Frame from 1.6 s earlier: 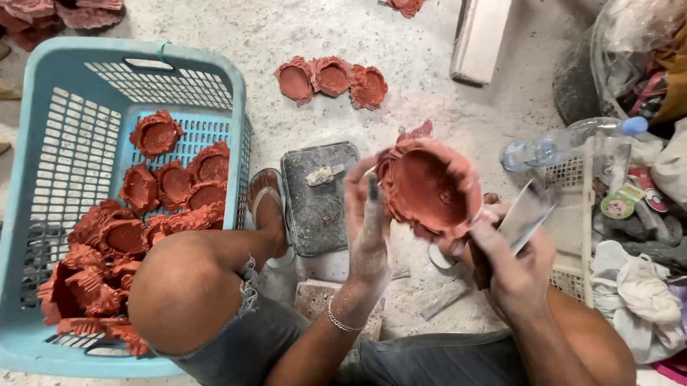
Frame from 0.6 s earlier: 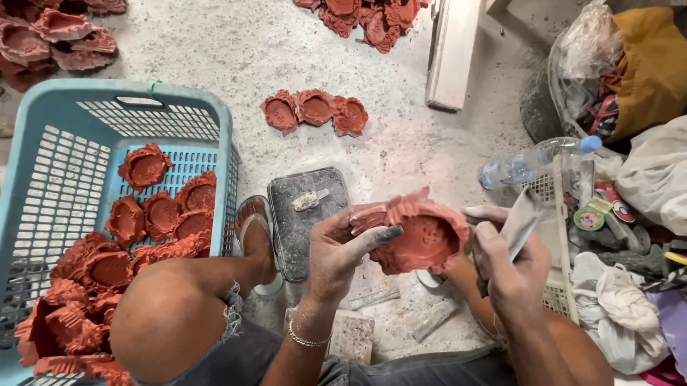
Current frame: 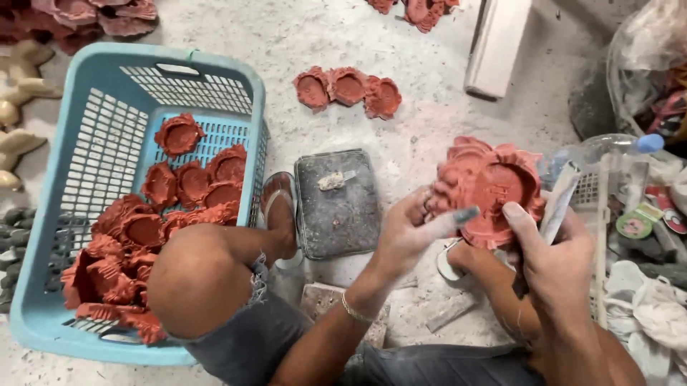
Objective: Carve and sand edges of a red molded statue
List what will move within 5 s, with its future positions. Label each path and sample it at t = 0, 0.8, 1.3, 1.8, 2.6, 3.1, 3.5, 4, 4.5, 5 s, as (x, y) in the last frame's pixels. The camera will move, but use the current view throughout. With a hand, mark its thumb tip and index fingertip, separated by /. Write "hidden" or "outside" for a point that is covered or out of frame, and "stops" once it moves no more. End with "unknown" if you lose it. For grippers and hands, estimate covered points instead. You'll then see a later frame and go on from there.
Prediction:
red molded ashtray statue: (488, 193) (364, 85) (359, 82) stops
red molded ashtray statue: (159, 184) (159, 184) (159, 184) (159, 184) (159, 184) (164, 179) (144, 165) (208, 136) (396, 162) (473, 211)
carving knife with taped handle: (335, 180) (335, 180) (335, 180) (335, 180) (335, 180) (335, 180) (335, 180) (347, 177) (480, 151) (522, 158)
flat metal file: (554, 212) hidden hidden hidden (369, 201) (366, 214) (359, 216) (362, 239) stops
left hand: (468, 219)/(465, 209) (369, 85)/(357, 91) (373, 77)/(359, 81) (178, 173)/(165, 168) (173, 180)/(152, 179) (182, 185)/(171, 187) (152, 170)/(136, 170) (182, 138)/(172, 129) (404, 215)/(402, 217) (446, 253)/(430, 205)
right hand: (511, 203)/(519, 217) (520, 210)/(520, 212) (517, 198)/(512, 192) unknown

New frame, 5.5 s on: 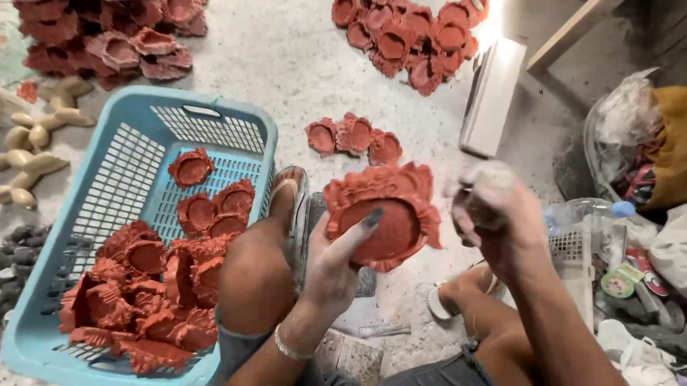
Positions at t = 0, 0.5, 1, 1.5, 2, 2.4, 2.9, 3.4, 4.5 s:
red molded ashtray statue: (381, 214) (366, 184) (355, 191) (322, 190) (307, 188) (309, 190) (313, 191) (321, 190) (361, 230)
carving knife with taped handle: (485, 193) (498, 173) (464, 178) (463, 240) (454, 251) (419, 235) (417, 233) (446, 225) (489, 210)
left hand: (377, 211)/(368, 195) (358, 223)/(357, 202) (354, 223)/(353, 204) (339, 218)/(340, 198) (334, 216)/(337, 196) (335, 218)/(337, 198) (335, 218)/(335, 200) (338, 219)/(337, 205) (383, 250)/(366, 227)
right hand: (472, 187)/(462, 182) (540, 205)/(540, 182) (520, 208)/(510, 187) (505, 277)/(527, 251) (495, 281)/(502, 249) (463, 271)/(483, 251) (460, 270)/(480, 246) (489, 264)/(512, 236) (554, 226)/(543, 190)

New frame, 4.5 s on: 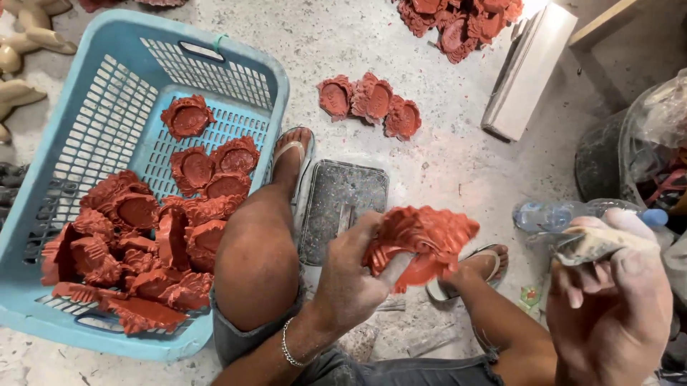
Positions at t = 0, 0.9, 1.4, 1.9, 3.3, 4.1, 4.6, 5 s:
red molded ashtray statue: (421, 244) (420, 271) (413, 235) (417, 239) (427, 260) (433, 267) (433, 267) (431, 273)
carving knife with taped handle: (585, 244) (487, 271) (491, 257) (575, 281) (536, 267) (544, 283) (505, 265) (559, 287)
left hand: (411, 252)/(397, 226) (412, 275)/(409, 220) (395, 228)/(387, 229) (389, 239)/(385, 240) (400, 258)/(396, 253) (413, 261)/(407, 257) (409, 266)/(404, 262) (412, 270)/(406, 262)
right hand: (626, 261)/(610, 216) (455, 266)/(453, 261) (486, 256)/(483, 231) (578, 292)/(565, 258) (538, 286)/(553, 255) (543, 305)/(596, 288) (514, 297)/(538, 277) (570, 309)/(598, 287)

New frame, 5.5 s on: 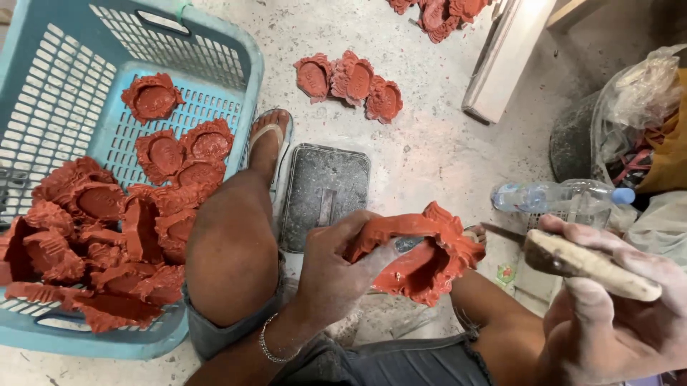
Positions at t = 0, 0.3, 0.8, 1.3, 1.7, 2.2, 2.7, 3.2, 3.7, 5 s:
red molded ashtray statue: (416, 253) (421, 268) (428, 309) (424, 283) (412, 266) (422, 234) (421, 243) (437, 253) (449, 282) (450, 316)
carving knife with taped handle: (574, 261) (592, 247) (550, 237) (565, 232) (470, 265) (489, 246) (534, 238) (567, 247) (578, 257) (562, 267)
left hand: (396, 244)/(390, 237) (404, 252)/(398, 245) (419, 285)/(412, 275) (406, 272)/(408, 257) (396, 263)/(397, 219) (420, 257)/(406, 241) (415, 255)/(397, 241) (436, 259)/(418, 244) (446, 277)/(440, 248) (456, 305)/(437, 271)
right hand: (592, 284)/(630, 265) (622, 273)/(634, 227) (585, 240)/(580, 201) (576, 234)/(577, 202) (434, 272)/(443, 252) (453, 239)/(459, 225) (544, 243)/(558, 198) (574, 254)/(592, 228) (601, 267)/(600, 232) (574, 280)/(576, 260)

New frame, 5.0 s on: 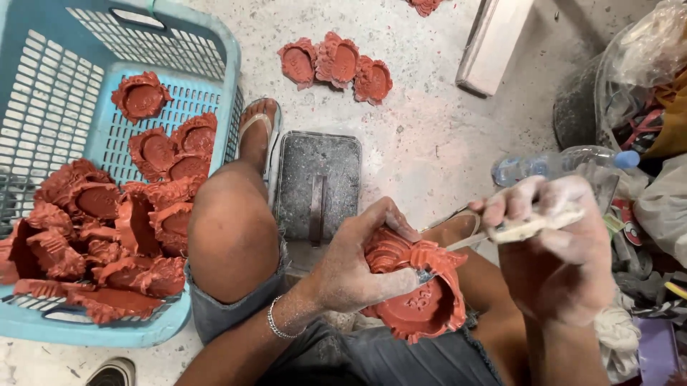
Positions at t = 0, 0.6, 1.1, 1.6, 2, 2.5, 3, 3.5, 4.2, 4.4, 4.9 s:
red molded ashtray statue: (416, 286) (394, 272) (382, 218) (403, 198) (382, 195) (395, 208) (411, 275) (408, 281) (411, 274) (404, 264) (403, 247)
carving knife with taped handle: (523, 227) (499, 216) (458, 228) (467, 224) (485, 199) (500, 212) (552, 221) (506, 225) (522, 220) (549, 219) (485, 249)
left hand: (422, 275)/(404, 243) (401, 259)/(385, 227) (378, 218)/(340, 162) (397, 230)/(382, 181) (394, 227)/(367, 195) (403, 246)/(366, 192) (413, 298)/(417, 246) (405, 297)/(418, 247) (412, 297)/(416, 247) (409, 293)/(407, 211) (404, 281)/(368, 164)
right hand: (533, 239)/(537, 219) (522, 212)/(534, 187) (412, 224)/(416, 218) (428, 205)/(429, 195) (480, 198)/(483, 155) (486, 207)/(491, 164) (559, 228)/(577, 196) (508, 225)/(524, 200) (511, 223)/(524, 198) (527, 209)/(525, 190) (449, 243)/(441, 240)

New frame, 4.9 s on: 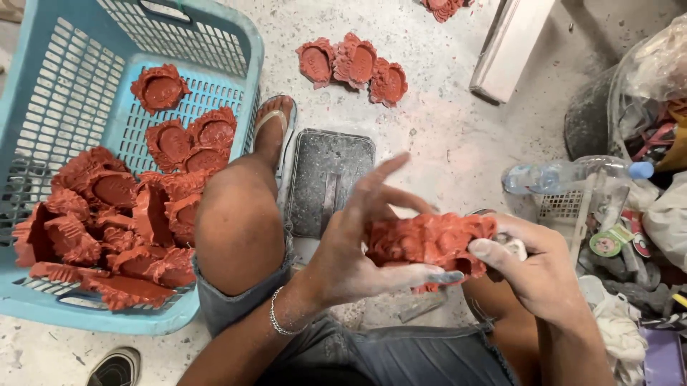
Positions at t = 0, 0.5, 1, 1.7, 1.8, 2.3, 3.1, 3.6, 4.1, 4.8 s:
red molded ashtray statue: (432, 244) (425, 197) (433, 210) (435, 221) (432, 223) (428, 217) (438, 217) (438, 223) (433, 225) (436, 221)
carving knife with taped handle: (511, 250) (534, 210) (578, 219) (534, 236) (528, 234) (513, 227) (562, 222) (560, 219) (561, 235) (515, 236)
left hand: (435, 276)/(405, 161) (403, 218)/(402, 193) (406, 226)/(416, 199) (385, 235)/(422, 212) (379, 239)/(421, 214) (385, 225)/(420, 209) (379, 228)/(420, 213) (392, 231)/(420, 217) (387, 231)/(420, 216) (390, 222)/(423, 213)
right hand: (475, 243)/(465, 240) (537, 222)/(539, 172) (596, 227)/(658, 204) (505, 249)/(552, 220) (513, 250)/(551, 226) (492, 252)/(545, 224) (576, 221)/(601, 198) (561, 211)/(579, 192) (567, 241)/(606, 195) (504, 246)/(556, 208)

